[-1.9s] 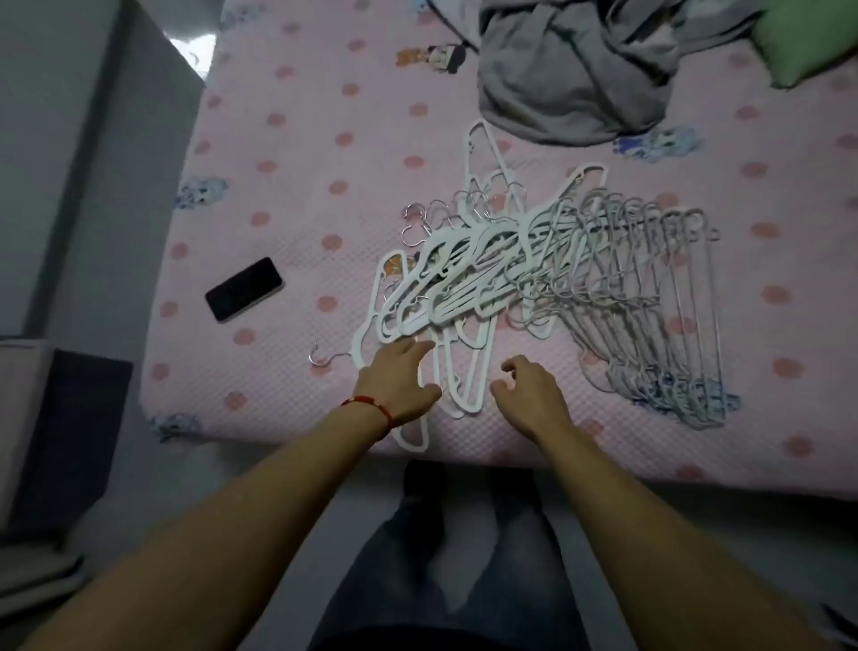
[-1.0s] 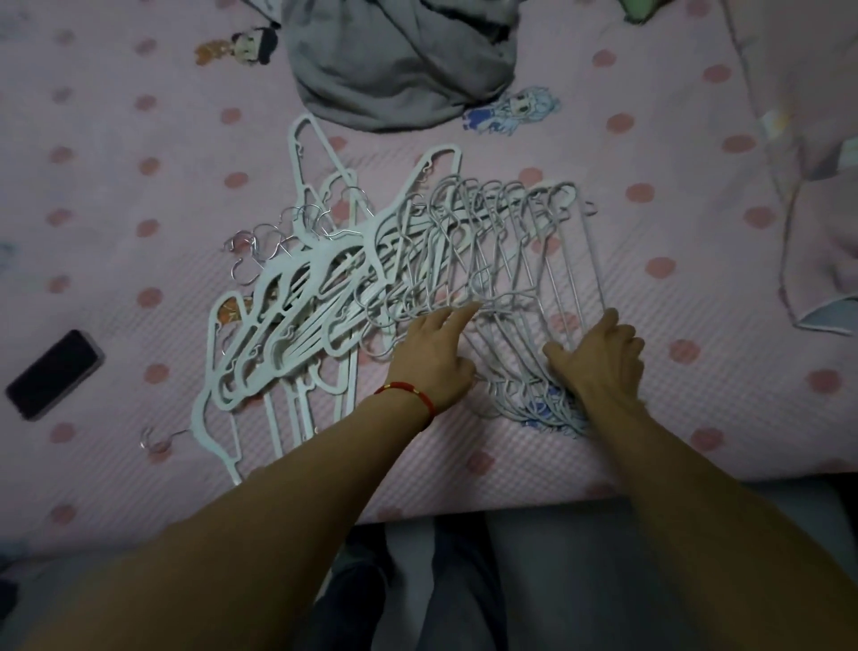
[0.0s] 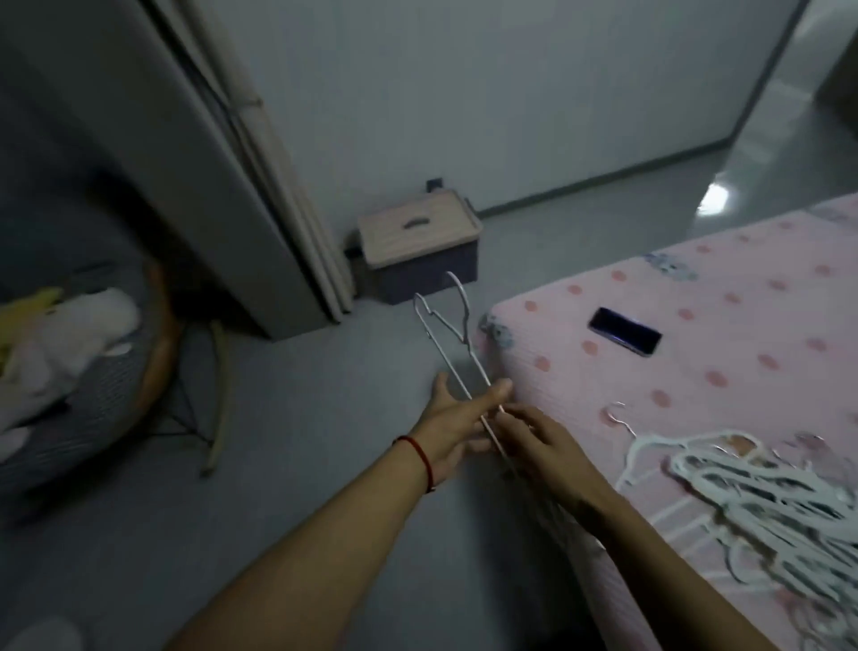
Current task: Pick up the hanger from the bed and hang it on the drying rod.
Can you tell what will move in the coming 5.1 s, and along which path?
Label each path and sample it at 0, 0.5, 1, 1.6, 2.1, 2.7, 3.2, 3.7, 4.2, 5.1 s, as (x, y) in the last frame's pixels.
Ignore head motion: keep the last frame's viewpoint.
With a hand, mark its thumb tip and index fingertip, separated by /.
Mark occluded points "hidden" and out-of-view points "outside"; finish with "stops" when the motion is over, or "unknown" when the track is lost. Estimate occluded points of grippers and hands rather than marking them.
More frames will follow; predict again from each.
silver metal wire hanger: (477, 387) outside outside outside outside outside outside outside stops
left hand: (510, 392)/(444, 376) (31, 393)/(27, 438) outside outside outside outside outside outside (142, 298)/(146, 273) (823, 647)/(818, 610)
right hand: (500, 415)/(491, 408) (112, 446)/(112, 460) outside outside outside outside outside outside (194, 308)/(216, 295) outside

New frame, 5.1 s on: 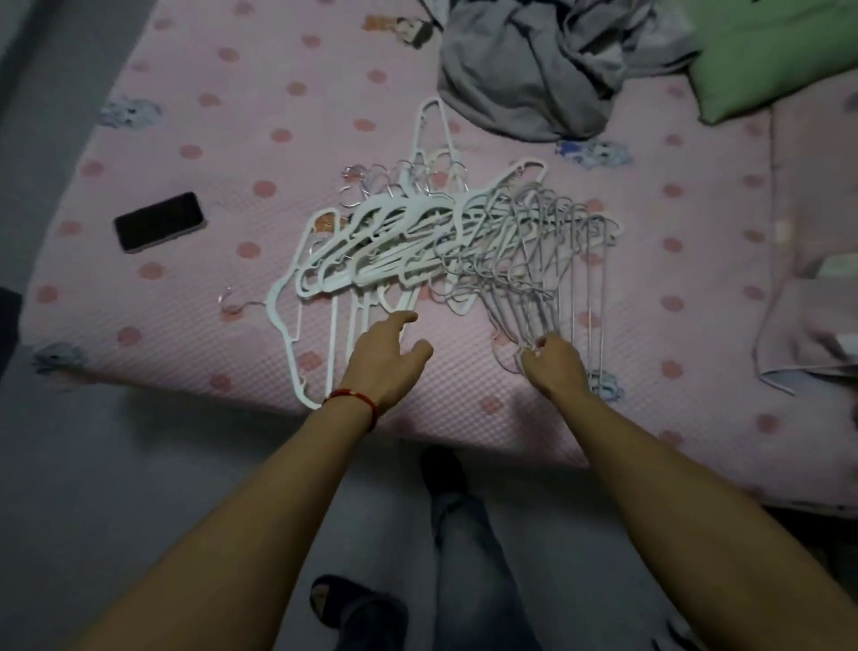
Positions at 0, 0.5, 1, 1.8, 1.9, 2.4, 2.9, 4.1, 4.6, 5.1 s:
silver metal wire hanger: (590, 306) (590, 306) (552, 277) outside hidden hidden hidden hidden hidden hidden
left hand: (427, 341)/(417, 314) (492, 338)/(483, 319) (534, 308)/(525, 317) outside unknown
right hand: (525, 351)/(539, 348) (556, 354)/(606, 329) (545, 322)/(587, 293) outside unknown

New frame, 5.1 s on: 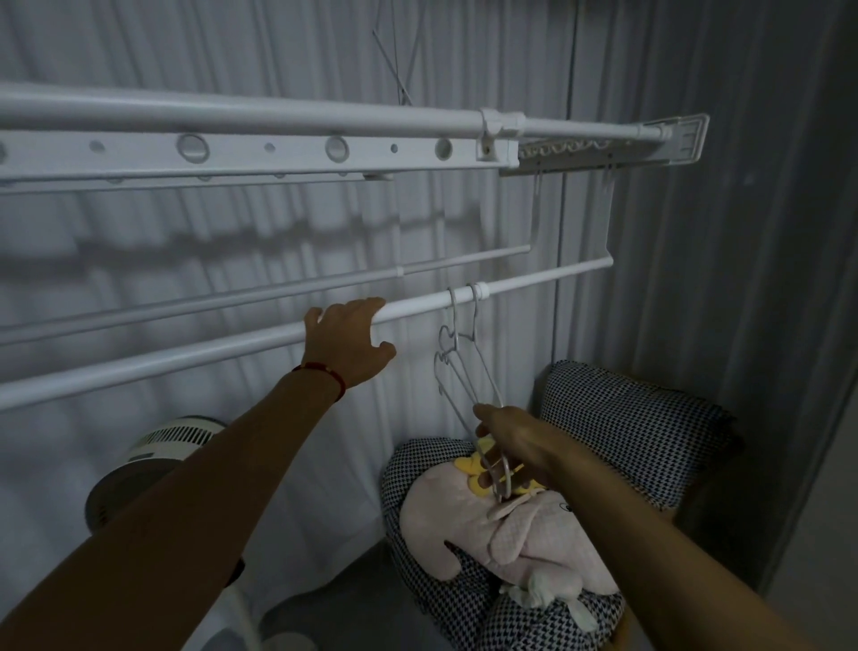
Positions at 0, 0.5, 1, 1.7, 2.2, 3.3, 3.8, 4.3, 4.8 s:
silver metal wire hanger: hidden hidden hidden hidden hidden hidden hidden outside (408, 649)
left hand: (390, 343)/(381, 301) (414, 367)/(412, 318) outside/(778, 606) unknown
right hand: (478, 404)/(477, 433) (515, 437)/(515, 459) outside unknown

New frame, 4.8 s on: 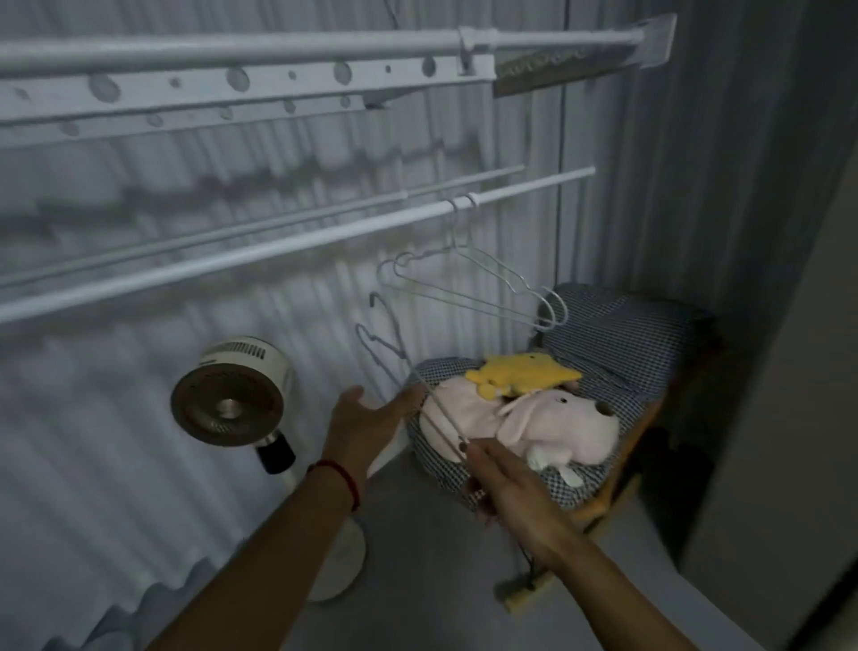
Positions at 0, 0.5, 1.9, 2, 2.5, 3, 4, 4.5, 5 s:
silver metal wire hanger: (416, 392) (452, 290) (429, 286) stops
left hand: (425, 377)/(378, 386) (363, 259)/(349, 224) (362, 262)/(354, 216) (377, 261)/(375, 219) (608, 402)/(624, 366) unknown
right hand: (470, 445)/(456, 459) (492, 293)/(488, 336) (475, 295)/(478, 317) (483, 299)/(487, 312) (627, 427)/(630, 429) unknown

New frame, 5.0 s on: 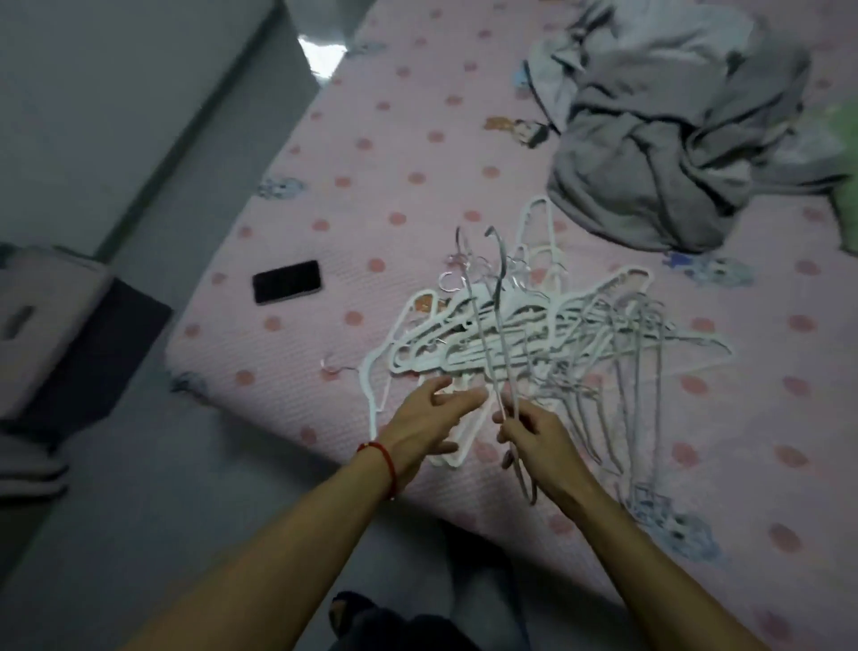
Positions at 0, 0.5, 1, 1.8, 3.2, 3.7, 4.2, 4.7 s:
silver metal wire hanger: (496, 356) outside outside hidden hidden hidden hidden hidden
left hand: (487, 388)/(455, 376) outside unknown
right hand: (500, 418)/(487, 406) outside outside unknown

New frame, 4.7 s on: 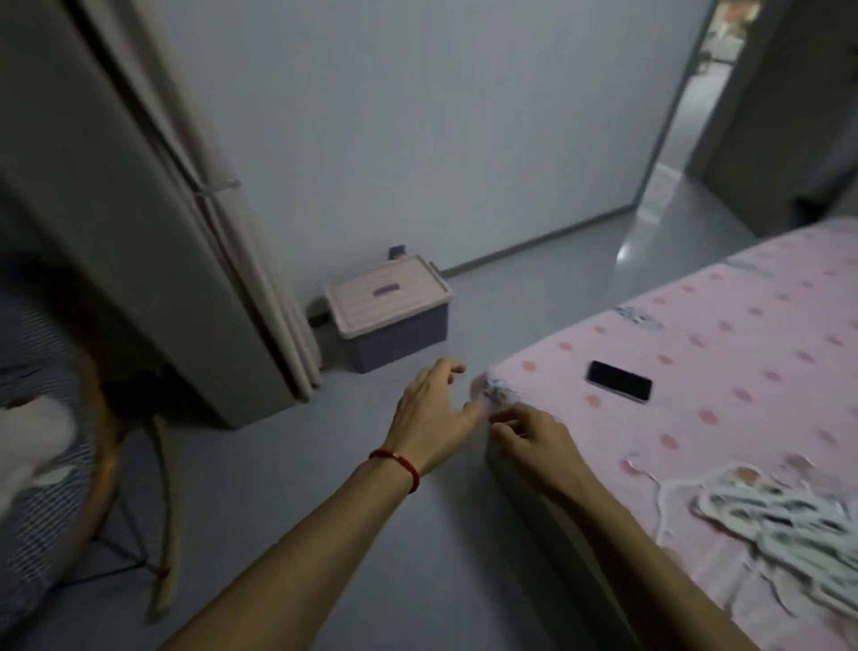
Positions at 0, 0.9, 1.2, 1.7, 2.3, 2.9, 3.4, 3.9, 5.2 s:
silver metal wire hanger: hidden outside outside outside (561, 461) outside outside outside outside
left hand: (479, 399)/(467, 367) outside outside outside (619, 464)/(546, 482) outside outside unknown
right hand: (495, 427)/(488, 421) outside outside outside (624, 514)/(596, 479) outside outside outside outside

